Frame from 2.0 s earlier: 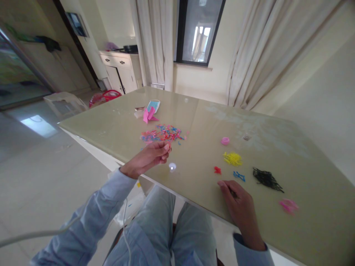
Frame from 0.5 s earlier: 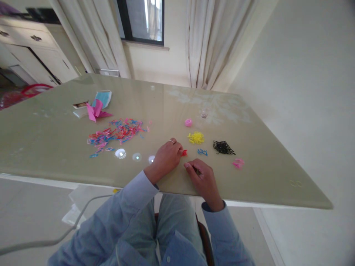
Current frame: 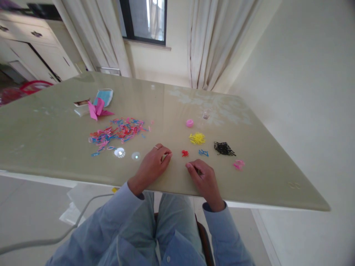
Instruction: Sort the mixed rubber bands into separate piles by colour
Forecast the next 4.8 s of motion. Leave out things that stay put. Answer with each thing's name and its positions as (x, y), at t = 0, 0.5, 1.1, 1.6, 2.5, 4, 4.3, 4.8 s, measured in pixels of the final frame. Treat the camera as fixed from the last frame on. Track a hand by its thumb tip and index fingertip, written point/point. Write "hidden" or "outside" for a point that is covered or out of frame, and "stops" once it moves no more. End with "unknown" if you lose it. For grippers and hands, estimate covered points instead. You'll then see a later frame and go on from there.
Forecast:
red rubber band: hidden hidden hidden hidden (143, 133) (185, 152) hidden hidden
left hand: (170, 154)/(171, 156) (139, 156)/(141, 159) (135, 155)/(138, 157) (135, 154)/(138, 157) (133, 154)/(137, 156) (135, 154)/(136, 155) (135, 154)/(136, 155) (127, 148)/(129, 150)
right hand: (189, 163)/(188, 171) (184, 162)/(185, 169) (146, 132)/(146, 133) (143, 128)/(145, 130) (142, 134)/(147, 136) (189, 152)/(187, 153) (191, 156)/(189, 156) (193, 161)/(192, 162)

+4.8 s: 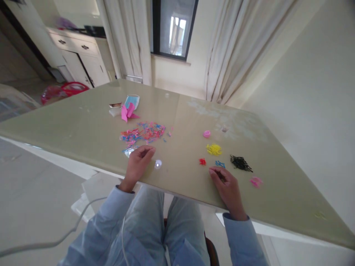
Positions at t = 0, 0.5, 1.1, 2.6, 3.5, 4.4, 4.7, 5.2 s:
red rubber band: hidden hidden hidden hidden (156, 136) (204, 159) (203, 158) hidden
left hand: (155, 149)/(155, 151) (151, 139)/(153, 137) (157, 135)/(156, 138) (159, 136)/(156, 136) (158, 135)/(156, 141) (205, 157)/(202, 162) (202, 156)/(203, 159) (199, 160)/(201, 161)

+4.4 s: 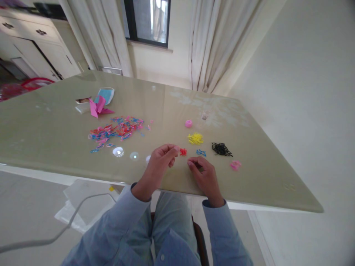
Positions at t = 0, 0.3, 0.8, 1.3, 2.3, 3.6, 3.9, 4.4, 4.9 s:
red rubber band: hidden hidden hidden hidden hidden (157, 130) (180, 145) (196, 151) (185, 151)
left hand: (180, 148)/(179, 153) (181, 147)/(184, 150) (179, 151)/(182, 152) (147, 152)/(149, 154) (139, 149)/(144, 151) (137, 150)/(140, 152) (138, 151)/(140, 151) (138, 150)/(138, 149) (138, 150)/(138, 149)
right hand: (191, 162)/(188, 163) (190, 162)/(188, 163) (191, 162)/(188, 163) (190, 162)/(189, 162) (137, 129)/(137, 132) (159, 130)/(157, 132) (183, 145)/(179, 148) (199, 153)/(196, 155) (190, 155)/(186, 154)

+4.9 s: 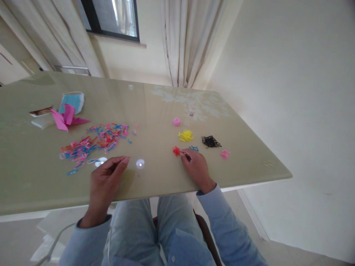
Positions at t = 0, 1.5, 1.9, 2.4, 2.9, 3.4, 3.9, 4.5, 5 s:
red rubber band: hidden hidden hidden (105, 157) (132, 156) (167, 149) (179, 150) hidden hidden
left hand: (128, 160)/(127, 159) (99, 144)/(103, 144) (97, 144)/(103, 145) (102, 152)/(106, 157) (129, 154)/(132, 159) (167, 155)/(167, 152) (177, 151)/(178, 151) (161, 166)/(164, 166) (165, 176)/(166, 177)
right hand: (183, 154)/(179, 153) (183, 166)/(180, 165) (184, 166)/(181, 165) (184, 166)/(181, 165) (183, 166)/(181, 165) (183, 166)/(180, 165) (184, 165)/(181, 165) (185, 163)/(181, 163) (142, 155)/(136, 154)

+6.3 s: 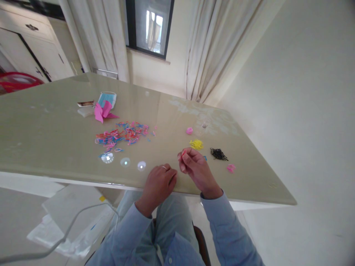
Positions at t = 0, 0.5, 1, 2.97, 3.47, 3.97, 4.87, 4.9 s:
red rubber band: (183, 154) (190, 156) hidden hidden hidden hidden hidden hidden
pink rubber band: hidden hidden hidden (233, 163) (238, 167) (238, 168) hidden hidden
left hand: (175, 175)/(174, 177) (175, 174)/(176, 175) (164, 163)/(165, 164) (234, 162)/(228, 166) (234, 165)/(232, 169) (238, 161)/(236, 167) (165, 162)/(165, 167) (165, 162)/(165, 167)
right hand: (184, 154)/(184, 157) (193, 157)/(190, 159) (200, 167)/(198, 169) (198, 169)/(194, 167) (203, 168)/(200, 161) (204, 171)/(199, 164) (195, 163)/(195, 164) (192, 161)/(193, 162)

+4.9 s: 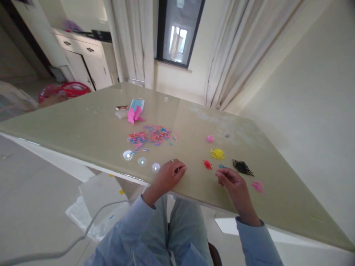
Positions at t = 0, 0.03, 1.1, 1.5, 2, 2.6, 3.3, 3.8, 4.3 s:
blue rubber band: (170, 144) (170, 144) (170, 142) (185, 143) (217, 157) (237, 174) (224, 167) hidden hidden
left hand: (185, 167)/(184, 171) (185, 167)/(184, 171) (184, 168)/(184, 173) (183, 167)/(183, 172) (184, 167)/(183, 171) (185, 169)/(183, 171) (185, 167)/(182, 171) (178, 160)/(177, 165) (152, 145)/(154, 145)
right hand: (215, 172)/(215, 173) (213, 170)/(213, 171) (168, 142)/(172, 147) (187, 145)/(187, 148) (221, 161)/(217, 163) (241, 180)/(237, 181) (227, 168)/(225, 170) (229, 177)/(226, 179) (229, 177)/(226, 179)

